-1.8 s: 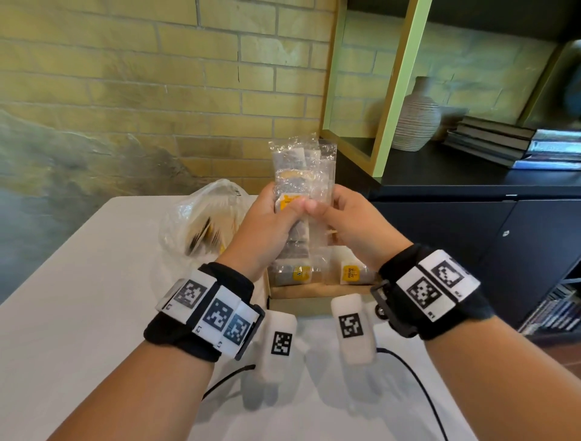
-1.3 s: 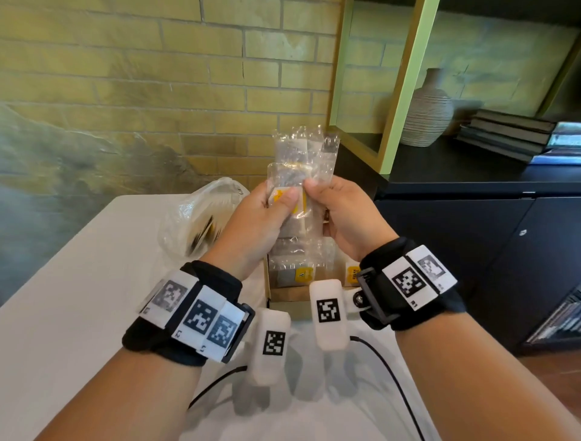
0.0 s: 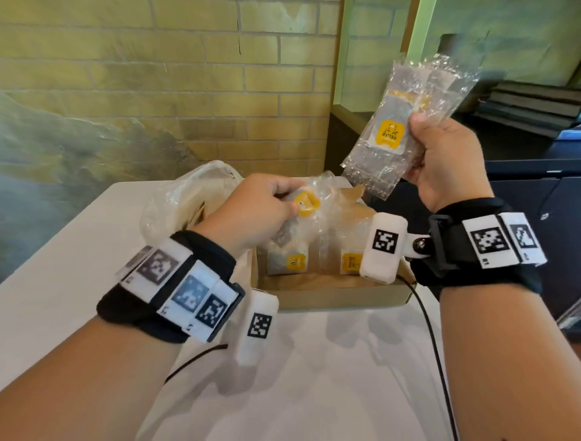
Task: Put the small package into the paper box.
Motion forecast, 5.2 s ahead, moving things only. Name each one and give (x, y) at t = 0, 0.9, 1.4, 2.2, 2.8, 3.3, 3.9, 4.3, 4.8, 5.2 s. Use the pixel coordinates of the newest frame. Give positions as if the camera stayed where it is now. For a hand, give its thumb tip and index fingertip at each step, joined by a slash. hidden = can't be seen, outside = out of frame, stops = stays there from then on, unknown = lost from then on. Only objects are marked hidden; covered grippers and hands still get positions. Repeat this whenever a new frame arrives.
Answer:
bunch of clear packets with yellow labels: (409, 125) (404, 127) (398, 129) (290, 155) (272, 158) (279, 163) (287, 168) (297, 179) (308, 199) (299, 176)
small clear packet with yellow label: (304, 207) (302, 260) (295, 258) (277, 254) stops
left hand: (296, 201)/(313, 177) (287, 247)/(295, 249) (271, 225)/(287, 220) (290, 156)/(296, 146) (272, 156)/(278, 152) (283, 164)/(285, 156) (300, 168)/(294, 155) (314, 192)/(307, 163) (314, 219)/(321, 187) (290, 186)/(288, 165)
right hand: (412, 113)/(402, 105) (407, 115)/(401, 106) (402, 117)/(395, 110) (297, 175)/(300, 161) (329, 167)/(325, 157) (327, 165)/(327, 153) (316, 176)/(318, 168) (297, 172)/(306, 150) (329, 156)/(331, 144) (355, 137)/(355, 126)

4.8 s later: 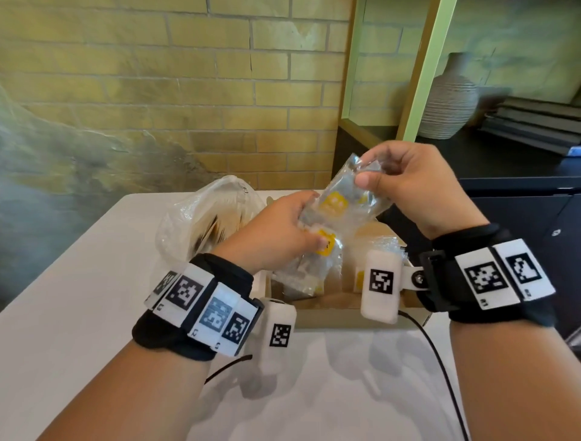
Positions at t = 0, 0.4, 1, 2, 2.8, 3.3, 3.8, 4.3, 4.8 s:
bunch of clear packets with yellow labels: (327, 218) (318, 195) (323, 190) (284, 184) (323, 192) (309, 187) (289, 181) stops
small clear packet with yellow label: hidden hidden hidden (338, 157) (326, 154) (313, 151) (364, 153) (363, 282) (365, 280)
left hand: (332, 238)/(340, 205) (309, 205)/(308, 184) (305, 204)/(308, 174) (280, 176)/(272, 169) (323, 203)/(325, 189) (306, 186)/(306, 178) (286, 174)/(283, 170) (283, 163)/(277, 159) (285, 166)/(279, 161)
right hand: (349, 176)/(352, 165) (374, 157)/(374, 147) (403, 149)/(404, 136) (363, 185)/(382, 127) (333, 164)/(321, 176) (325, 178)/(322, 179) (382, 166)/(390, 120) (378, 284)/(358, 273) (379, 284)/(360, 262)

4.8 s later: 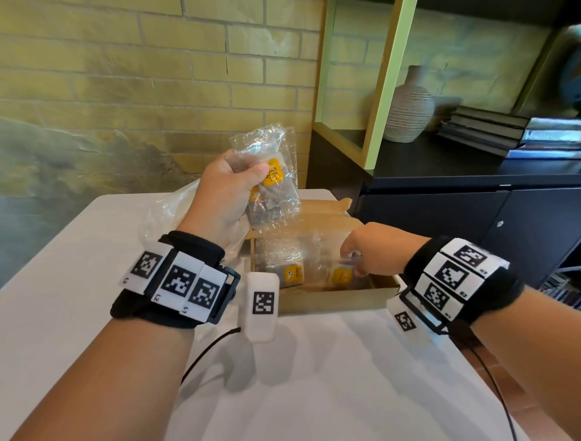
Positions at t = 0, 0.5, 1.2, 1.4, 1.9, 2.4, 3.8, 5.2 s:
bunch of clear packets with yellow labels: (269, 177) (275, 181) (288, 182) (295, 175) (313, 160) (320, 152) (362, 136) (359, 139)
small clear packet with yellow label: (340, 266) (347, 260) (341, 245) (341, 245) (341, 245) (341, 245) hidden hidden
small clear packet with yellow label: hidden hidden hidden hidden (295, 173) (293, 172) (300, 267) (297, 272)
left hand: (267, 165)/(263, 160) (273, 169)/(270, 164) (287, 171)/(287, 170) (287, 169)/(284, 162) (296, 192)/(296, 176) (293, 183)/(290, 184) (293, 260)/(295, 258) (279, 276)/(275, 290)
right hand: (352, 270)/(336, 252) (360, 251)/(350, 247) (287, 193)/(293, 185) (297, 183)/(298, 179) (310, 168)/(309, 162) (318, 161)/(317, 160) (360, 144)/(356, 136) (360, 144)/(356, 136)

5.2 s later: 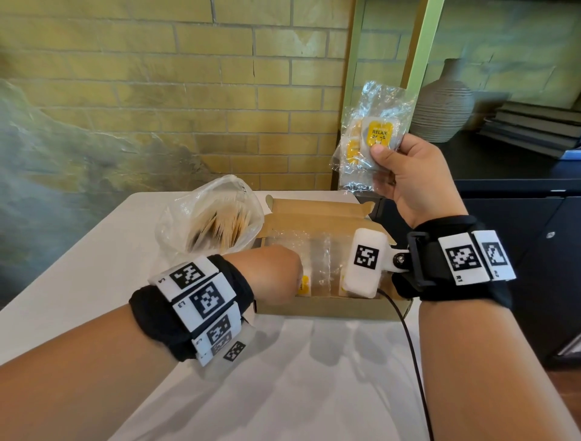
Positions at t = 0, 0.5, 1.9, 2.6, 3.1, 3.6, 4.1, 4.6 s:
bunch of clear packets with yellow labels: (372, 138) (369, 139) (281, 201) (296, 216) (298, 281) (288, 281) (279, 281) (279, 281)
small clear packet with yellow label: (303, 275) (304, 274) (289, 275) (289, 275) hidden hidden hidden hidden
small clear packet with yellow label: hidden hidden (364, 283) (371, 283) (371, 285) (363, 271) (365, 292) (365, 292)
left hand: (286, 279)/(282, 292) (282, 280)/(277, 292) (271, 196)/(284, 206) (277, 217)/(283, 223) (298, 260)/(308, 260) (328, 276)/(318, 275) (331, 298)/(289, 307) (213, 261)/(209, 249)
right hand: (373, 144)/(368, 135) (370, 146)/(364, 139) (371, 269)/(359, 266) (385, 264)/(368, 261) (384, 263)/(367, 263) (342, 303)/(347, 295) (356, 316)/(367, 300) (320, 260)/(315, 254)

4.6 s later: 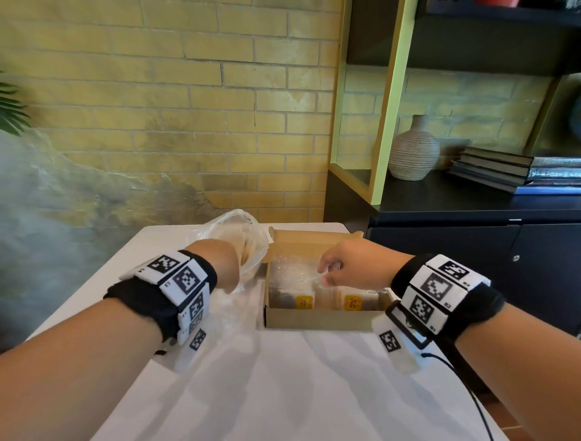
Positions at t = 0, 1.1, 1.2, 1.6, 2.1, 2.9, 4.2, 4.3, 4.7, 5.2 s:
translucent plastic bag: (234, 242) (198, 222) (202, 221) (218, 239) (249, 233) (227, 262) (235, 233) stops
bunch of clear packets with white sachets: hidden hidden hidden hidden hidden (277, 219) (326, 230) (324, 228) (328, 233) (357, 226)
left hand: (230, 280)/(225, 271) (200, 167)/(193, 125) (200, 167)/(202, 125) (205, 177)/(227, 123) (218, 180)/(247, 169) (234, 226)/(242, 208) (325, 252)/(323, 234) (326, 249)/(323, 232) (308, 243)/(317, 242) (296, 232)/(299, 239)
right hand: (319, 276)/(315, 273) (266, 242)/(255, 244) (253, 246)/(240, 247) (249, 222)/(230, 227) (233, 249)/(230, 235) (290, 218)/(283, 196) (340, 229)/(351, 198) (335, 233)/(345, 201) (343, 240)/(335, 229) (368, 234)/(361, 221)

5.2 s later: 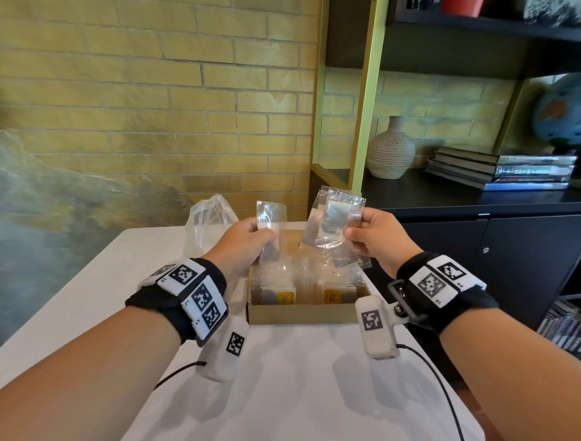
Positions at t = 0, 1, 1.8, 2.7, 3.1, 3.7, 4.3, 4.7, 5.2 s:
bunch of clear packets with white sachets: (334, 223) (343, 222) (343, 226) (340, 227) (337, 230) (310, 222) (300, 221) (304, 221) (275, 220)
small clear packet with yellow label: (271, 229) (280, 256) (289, 286) (284, 285) (277, 288) stops
left hand: (275, 230)/(278, 237) (289, 251)/(281, 256) (282, 293)/(293, 271) (274, 293)/(268, 293) (281, 275)/(277, 263) (307, 228)/(307, 221) (288, 230)/(267, 199) (292, 224)/(292, 222) (280, 225)/(276, 219)
right hand: (344, 231)/(338, 218) (353, 227)/(346, 217) (355, 231)/(348, 219) (351, 233)/(344, 222) (347, 236)/(340, 228) (319, 229)/(318, 217) (323, 228)/(318, 214) (326, 227)/(325, 221) (341, 207)/(332, 205)

